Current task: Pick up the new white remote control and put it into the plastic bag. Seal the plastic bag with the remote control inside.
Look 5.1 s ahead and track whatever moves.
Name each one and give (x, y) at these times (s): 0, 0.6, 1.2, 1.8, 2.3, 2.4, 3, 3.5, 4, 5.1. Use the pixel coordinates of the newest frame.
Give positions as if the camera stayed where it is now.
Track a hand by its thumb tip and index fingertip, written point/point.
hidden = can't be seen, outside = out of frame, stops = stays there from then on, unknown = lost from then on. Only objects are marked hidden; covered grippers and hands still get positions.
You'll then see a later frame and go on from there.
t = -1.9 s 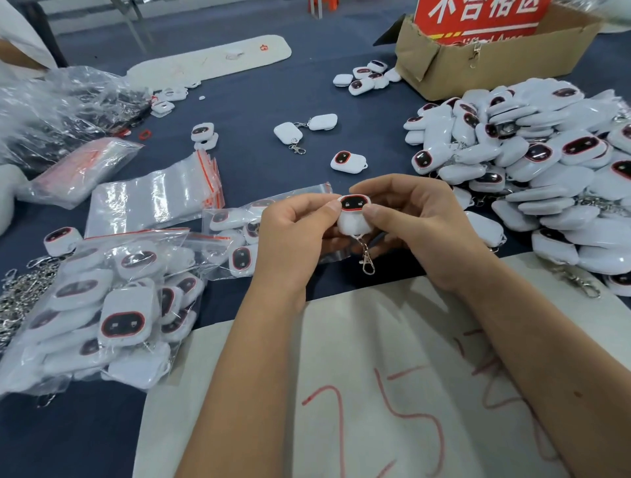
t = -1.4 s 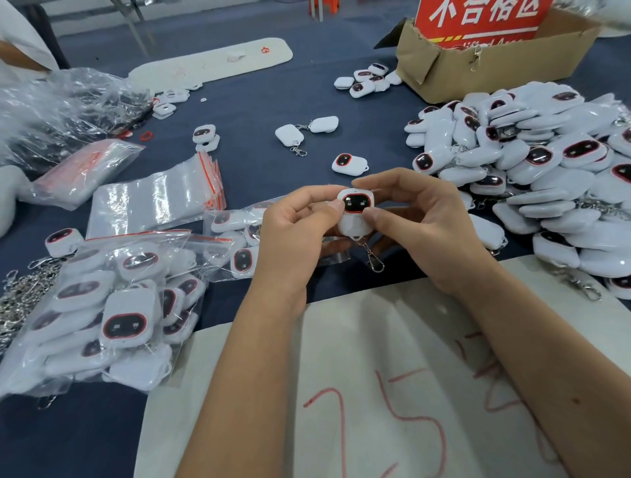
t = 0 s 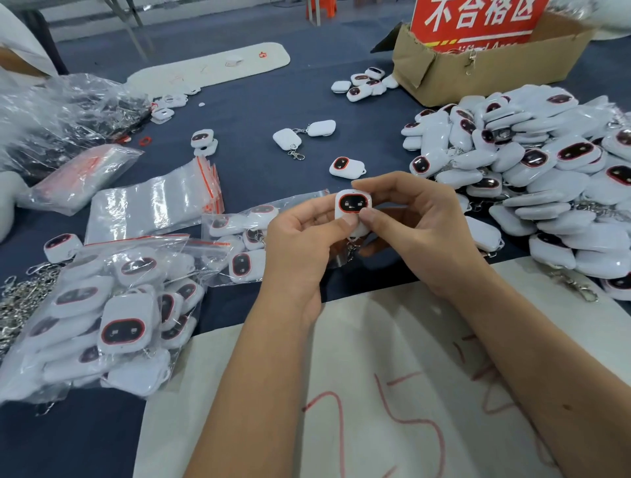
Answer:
white remote control with keychain: (352, 211) (356, 203) (465, 31) (443, 47) stops
white remote control with keychain: (461, 203) (461, 203) (461, 203) (427, 187) (332, 228) (331, 231) (374, 218) (351, 221) (351, 224) (353, 218)
left hand: (351, 219)/(354, 201) (358, 203)/(365, 194) (421, 42)/(418, 47) (421, 195)/(413, 194) (321, 217)/(341, 227) (329, 219)/(343, 229) (377, 221)/(378, 219) (334, 220)/(348, 218) (334, 217)/(346, 218) (349, 219)/(351, 206)
right hand: (364, 212)/(357, 194) (372, 203)/(363, 186) (470, 36)/(470, 28) (449, 136)/(436, 118) (349, 223)/(336, 213) (348, 224)/(335, 217) (382, 199)/(375, 202) (370, 201)/(356, 208) (370, 204)/(358, 203) (359, 215)/(354, 205)

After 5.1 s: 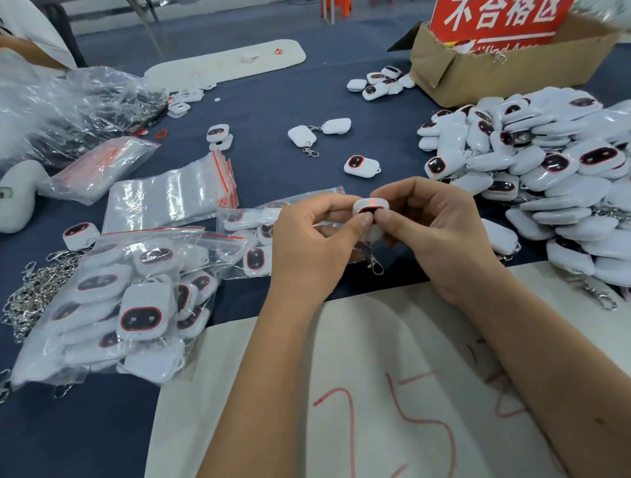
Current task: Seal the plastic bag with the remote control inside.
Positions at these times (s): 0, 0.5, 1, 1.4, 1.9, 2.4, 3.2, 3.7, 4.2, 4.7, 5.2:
white remote control with keychain: (371, 216) (364, 214) (357, 216) (358, 213) (360, 212) (353, 214) (350, 215) (356, 204) (371, 199) (369, 193) (361, 203)
left hand: (364, 217)/(367, 204) (362, 227)/(368, 208) (354, 230)/(356, 210) (355, 228)/(361, 203) (352, 226)/(365, 204) (353, 224)/(353, 208) (355, 224)/(348, 211) (342, 220)/(348, 195) (333, 220)/(344, 203) (323, 219)/(328, 233) (319, 215)/(324, 212)
right hand: (375, 213)/(371, 204) (368, 215)/(368, 205) (363, 225)/(363, 211) (364, 219)/(363, 207) (366, 215)/(364, 211) (361, 220)/(362, 205) (366, 220)/(363, 206) (364, 210)/(358, 227) (373, 204)/(370, 221) (373, 207)/(364, 195) (375, 212)/(370, 191)

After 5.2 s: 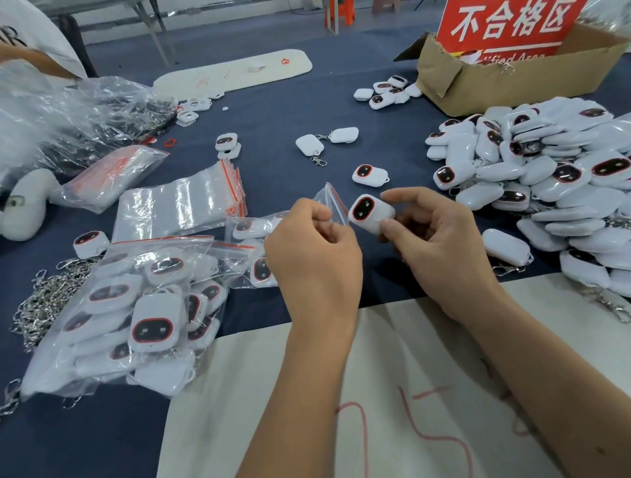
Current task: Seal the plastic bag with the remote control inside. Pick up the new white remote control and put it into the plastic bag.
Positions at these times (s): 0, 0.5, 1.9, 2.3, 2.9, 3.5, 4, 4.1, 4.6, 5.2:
white remote control with keychain: (506, 246) (506, 246) (506, 246) (506, 246) (461, 232) (422, 220) (414, 221) (415, 220) (379, 225) (375, 233)
clear zip bag partly filled with remotes: (261, 244) (260, 246) (295, 250) stops
right hand: (386, 222)/(380, 201) (392, 214)/(380, 216) unknown

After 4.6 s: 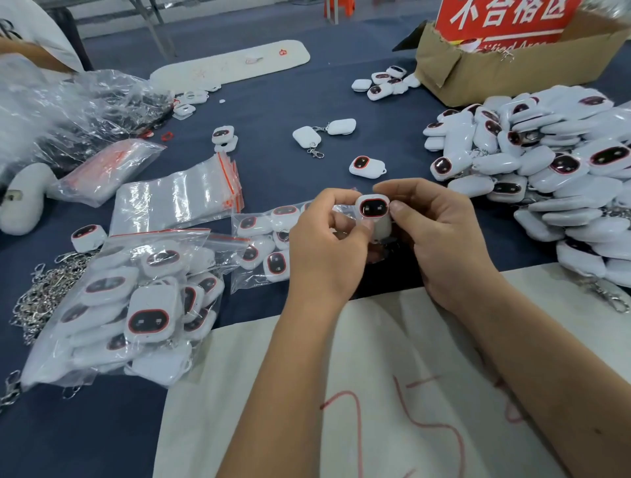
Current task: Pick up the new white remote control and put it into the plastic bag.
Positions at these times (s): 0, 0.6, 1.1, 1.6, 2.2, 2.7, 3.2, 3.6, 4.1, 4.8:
white remote control with keychain: (374, 215) (369, 223) (374, 216) (370, 215) (366, 204) (369, 205) (360, 207) (368, 203) (395, 192) (361, 219)
left hand: (369, 218)/(366, 202) (351, 206)/(364, 221) (361, 205)/(359, 203) (359, 208)/(357, 202) (360, 214)/(360, 197) (361, 215)/(360, 200) (353, 206)/(348, 201) (361, 200)/(352, 198) (360, 215)/(343, 222) (334, 217)/(335, 213)
right hand: (392, 205)/(375, 195) (384, 198)/(374, 209) (383, 198)/(378, 193) (377, 203)/(373, 192) (377, 205)/(368, 196) (373, 209)/(369, 200) (362, 218)/(363, 230) (370, 215)/(366, 225) (403, 195)/(398, 191) (372, 212)/(367, 203)

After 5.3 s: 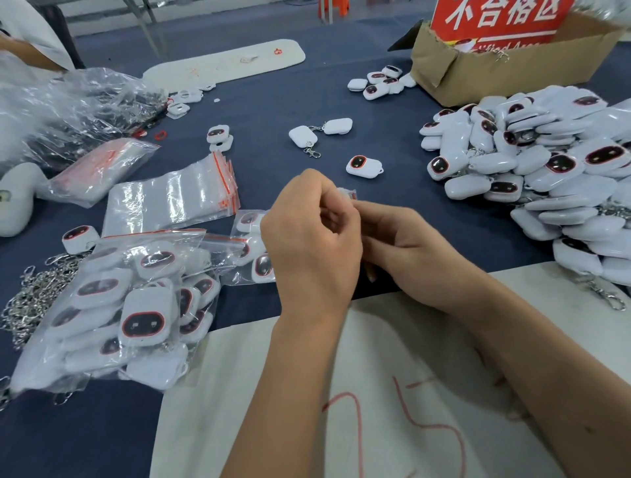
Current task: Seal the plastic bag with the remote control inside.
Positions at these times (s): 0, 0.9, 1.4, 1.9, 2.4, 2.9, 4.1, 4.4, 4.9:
white remote control with keychain: hidden hidden (381, 215) (387, 206) (377, 213) (375, 215) (365, 212) (364, 212) (361, 200)
clear zip bag partly filled with remotes: (252, 245) (276, 242) (266, 242) stops
left hand: (331, 202)/(333, 213) (355, 236)/(356, 242) (364, 213)/(356, 218) (379, 201)/(375, 211) (370, 213)/(365, 215) (366, 212)/(365, 217) (355, 206)/(359, 213) (353, 208)/(358, 215) (353, 197)/(356, 200)
right hand: (350, 237)/(320, 232) (455, 225)/(437, 176) (391, 192)/(378, 204) (394, 195)/(375, 195) (383, 198)/(367, 201) (380, 202)/(363, 204) (381, 204)/(359, 193) (377, 204)/(354, 195) (371, 205)/(349, 193)

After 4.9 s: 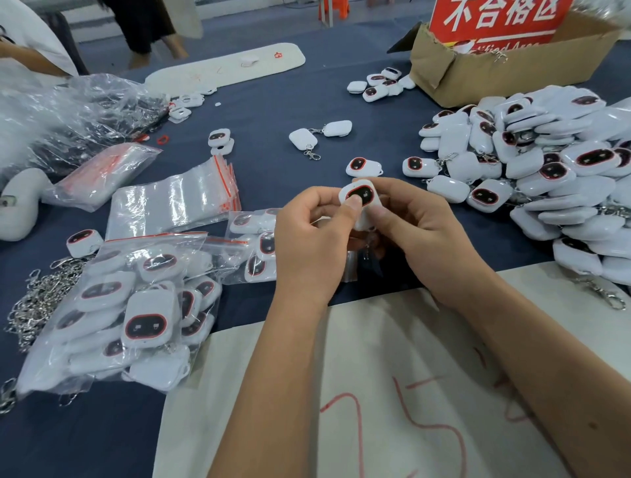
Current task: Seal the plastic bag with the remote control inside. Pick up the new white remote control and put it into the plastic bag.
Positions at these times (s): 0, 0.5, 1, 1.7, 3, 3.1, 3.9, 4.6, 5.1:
white remote control with keychain: (360, 202) (366, 203) (363, 202) (365, 198) (355, 213) (357, 212) (380, 201) (359, 217) hidden
left hand: (352, 199)/(355, 202) (359, 199)/(367, 190) (356, 200)/(361, 197) (356, 199)/(355, 210) (345, 206)/(351, 212) (345, 204)/(352, 209) (341, 229)/(337, 227) (331, 209)/(336, 208) (340, 205)/(348, 202)
right hand: (370, 207)/(348, 195) (361, 215)/(369, 236) (361, 213)/(368, 234) (373, 202)/(362, 198) (366, 215)/(360, 208) (366, 215)/(362, 207) (393, 201)/(388, 194) (371, 204)/(370, 202) (365, 243)/(338, 244)

